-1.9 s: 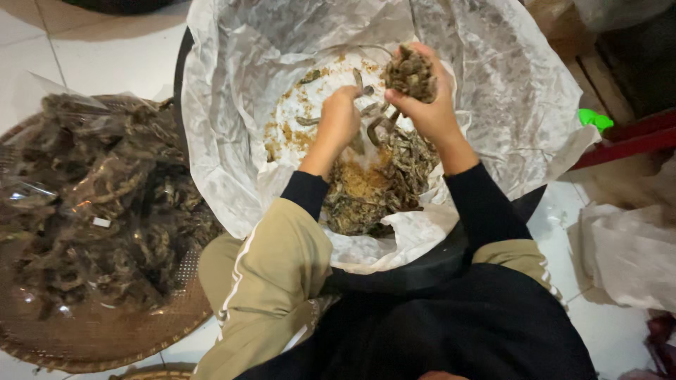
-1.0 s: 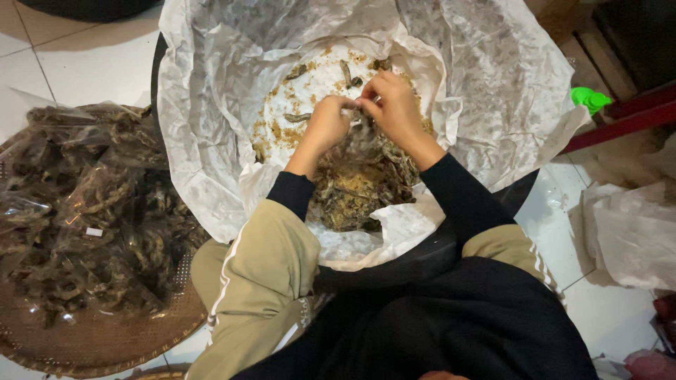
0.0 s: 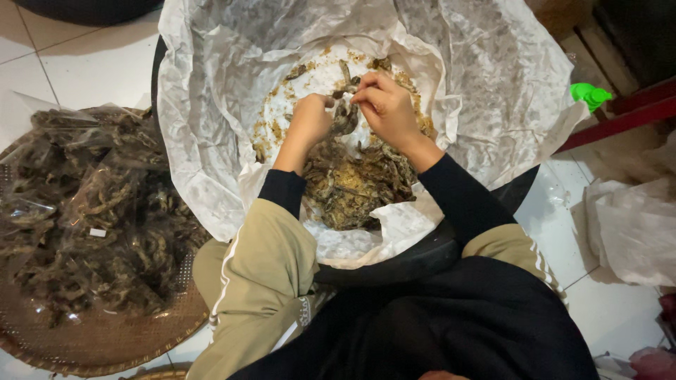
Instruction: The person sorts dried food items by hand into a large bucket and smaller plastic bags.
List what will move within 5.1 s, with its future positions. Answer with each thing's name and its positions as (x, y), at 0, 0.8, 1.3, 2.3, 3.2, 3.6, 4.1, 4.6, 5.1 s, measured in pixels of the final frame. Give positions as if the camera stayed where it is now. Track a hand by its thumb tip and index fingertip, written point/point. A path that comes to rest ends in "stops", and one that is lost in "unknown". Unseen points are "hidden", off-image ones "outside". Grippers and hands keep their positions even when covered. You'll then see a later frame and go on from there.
clear plastic bag for dried food: (343, 119) (341, 108) (344, 105) (331, 106) (266, 78) (313, 82) (296, 83) (320, 84) (93, 159)
handful of dried food pieces: hidden hidden hidden hidden (341, 146) (382, 55) (349, 63) (341, 78) hidden
left hand: (324, 115)/(331, 103) (323, 103)/(330, 89) (317, 100)/(323, 82) (311, 82)/(333, 90) (229, 67)/(250, 60) (279, 73)/(297, 67) (254, 82)/(272, 74) (288, 70)/(312, 67) (62, 182)/(66, 151)
right hand: (359, 100)/(356, 99) (361, 108)/(356, 107) (365, 110)/(364, 108) (354, 108)/(343, 108) (333, 145)/(333, 138) (369, 68)/(390, 68) (357, 82)/(350, 71) (346, 98)/(339, 87) (347, 98)/(343, 89)

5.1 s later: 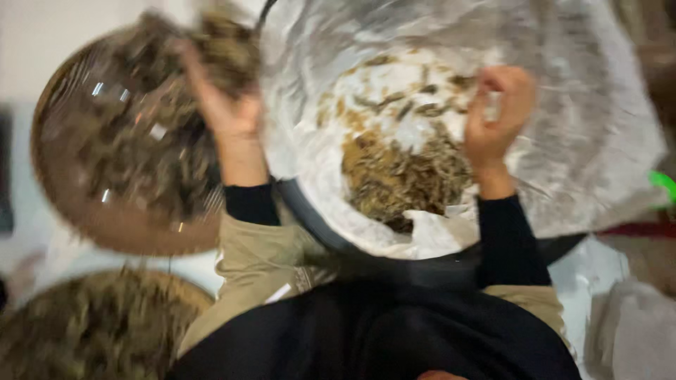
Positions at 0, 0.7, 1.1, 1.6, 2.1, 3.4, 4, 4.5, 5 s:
clear plastic bag for dried food: (227, 53) (193, 166) stops
clear plastic bag for dried food: hidden hidden hidden hidden hidden (586, 257) outside (463, 103) (472, 100)
left hand: (198, 62)/(209, 37) (141, 156)/(114, 168) (525, 259)/(537, 255) (574, 278)/(614, 268) (562, 269)/(595, 243) (589, 275)/(577, 267) outside (466, 49)/(473, 26) (453, 86)/(462, 59)
right hand: (484, 87)/(488, 76) (537, 93)/(543, 82) (509, 62)/(514, 39) (527, 60)/(554, 32) (579, 33)/(594, 13) (576, 41)/(583, 36) (525, 71)/(534, 63) (510, 87)/(521, 80) (521, 95)/(528, 90)

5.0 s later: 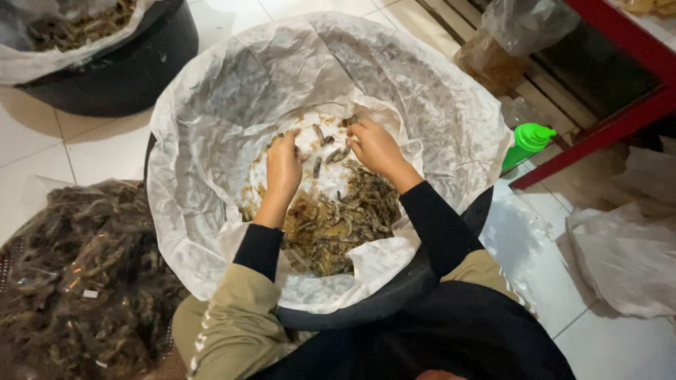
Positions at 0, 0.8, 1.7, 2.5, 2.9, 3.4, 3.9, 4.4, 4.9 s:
clear plastic bag for dried food: (322, 160) (329, 160) (294, 143) (321, 161) (336, 152) (312, 171) (311, 173) (319, 175) (330, 193)
handful of dried food pieces: hidden hidden hidden hidden hidden hidden (360, 218) (366, 142) (322, 141)
left hand: (305, 157)/(299, 138) (300, 139)/(299, 143) (256, 136)/(242, 136) (310, 136)/(301, 123) (322, 153)/(324, 144) (290, 162)/(291, 157) (292, 160)/(292, 149) (291, 161)/(295, 158) (318, 178)/(318, 168)
right hand: (349, 142)/(351, 136) (359, 134)/(360, 127) (351, 122)/(345, 117) (322, 148)/(327, 134) (346, 127)/(347, 122) (359, 161)/(372, 153) (376, 245)/(351, 206) (364, 158)/(362, 131) (322, 147)/(320, 129)

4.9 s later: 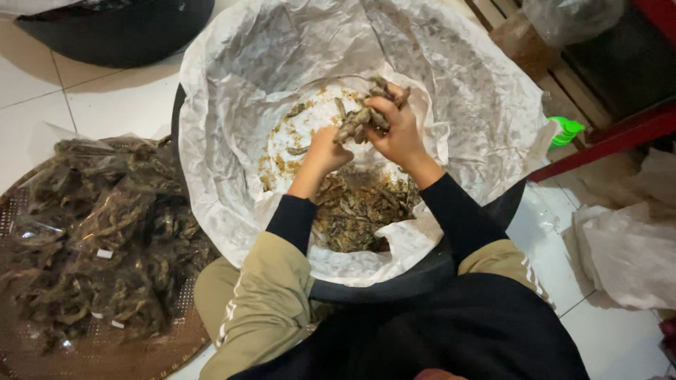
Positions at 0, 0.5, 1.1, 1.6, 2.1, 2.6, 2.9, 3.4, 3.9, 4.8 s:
clear plastic bag for dried food: (357, 169) (360, 175) (359, 163) (359, 162) (359, 163) (354, 159) (352, 151) (351, 161) (325, 141) (334, 146)
handful of dried food pieces: (368, 112) (353, 124) (359, 127) (380, 118) (363, 130) (363, 119) (356, 130) hidden hidden hidden
left hand: (347, 152)/(348, 141) (357, 156)/(360, 142) (345, 142)/(349, 130) (346, 151)/(346, 131) (351, 149)/(349, 133) (347, 146)/(347, 129) (348, 146)/(345, 125) (351, 149)/(350, 130) (319, 121)/(308, 99) (328, 130)/(323, 111)
right hand: (364, 118)/(368, 99) (355, 136)/(357, 111) (370, 135)/(365, 114) (376, 130)/(376, 115) (354, 141)/(349, 128) (366, 133)/(360, 119) (361, 140)/(359, 121) (362, 150)/(353, 147) (351, 161)/(365, 152) (366, 160)/(365, 158)

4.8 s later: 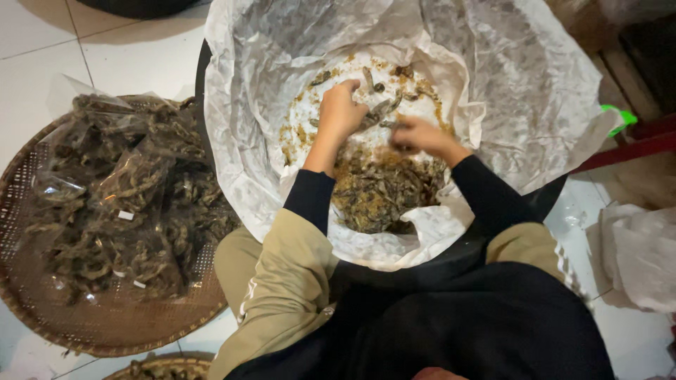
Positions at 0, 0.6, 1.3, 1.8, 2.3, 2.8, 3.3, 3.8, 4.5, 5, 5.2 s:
clear plastic bag for dried food: (364, 121) (367, 135) (373, 127) (372, 113) (406, 116) (317, 68) (299, 78) (302, 78) (304, 78) (310, 79) (319, 75)
handful of dried food pieces: (399, 139) (404, 95) (384, 108) hidden hidden hidden hidden hidden hidden hidden hidden
handful of dried food pieces: hidden hidden hidden hidden hidden hidden hidden hidden (347, 128) (393, 65) (433, 7)
left hand: (360, 104)/(356, 81) (371, 122)/(370, 103) (370, 116)/(370, 98) (359, 107)/(358, 88) (367, 106)/(379, 152) (299, 57)/(308, 59) (271, 71)/(283, 66) (273, 73)/(287, 65) (276, 71)/(289, 63) (278, 83)/(295, 67) (288, 80)/(303, 67)
right hand: (394, 139)/(393, 137) (415, 81)/(406, 81) (398, 130)/(388, 124) (396, 112)/(395, 113) (418, 86)/(421, 87) (412, 50)/(416, 36) (344, 96)/(342, 69) (359, 124)/(363, 98) (330, 139)/(327, 128) (383, 66)/(394, 50) (413, 5)/outside

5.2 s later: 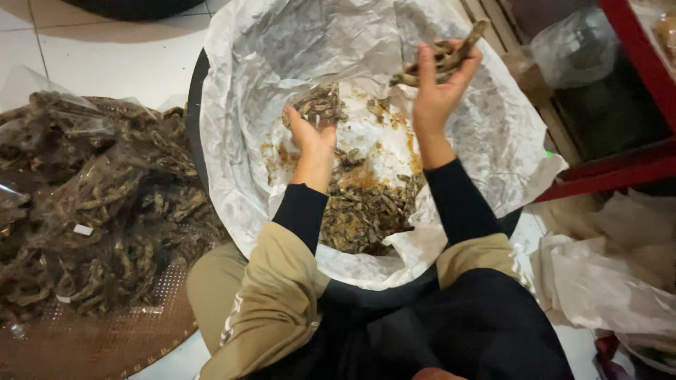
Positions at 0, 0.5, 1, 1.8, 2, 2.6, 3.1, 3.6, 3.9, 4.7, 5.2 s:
clear plastic bag for dried food: (318, 106) (325, 107) (332, 100) (342, 100) (337, 106) (32, 282) hidden hidden hidden hidden hidden
handful of dried food pieces: (441, 60) (397, 102) (384, 110) hidden hidden hidden hidden hidden hidden hidden hidden
left hand: (287, 108)/(303, 96) (298, 112)/(310, 101) (294, 107)/(312, 90) (307, 99)/(326, 86) (299, 104)/(312, 95) outside/(4, 286) (159, 220)/(137, 211) (488, 316)/(519, 311) (473, 273)/(506, 265) (459, 310)/(491, 275) (487, 307)/(489, 300)
right hand: (424, 56)/(447, 51) (392, 111)/(393, 99) (403, 106)/(409, 106) (389, 131)/(393, 120) (377, 136)/(375, 134) (480, 218)/(486, 212) (586, 312)/(590, 307) (615, 351)/(620, 353) (612, 366)/(619, 366) (578, 354)/(582, 352) (569, 343)/(574, 340)

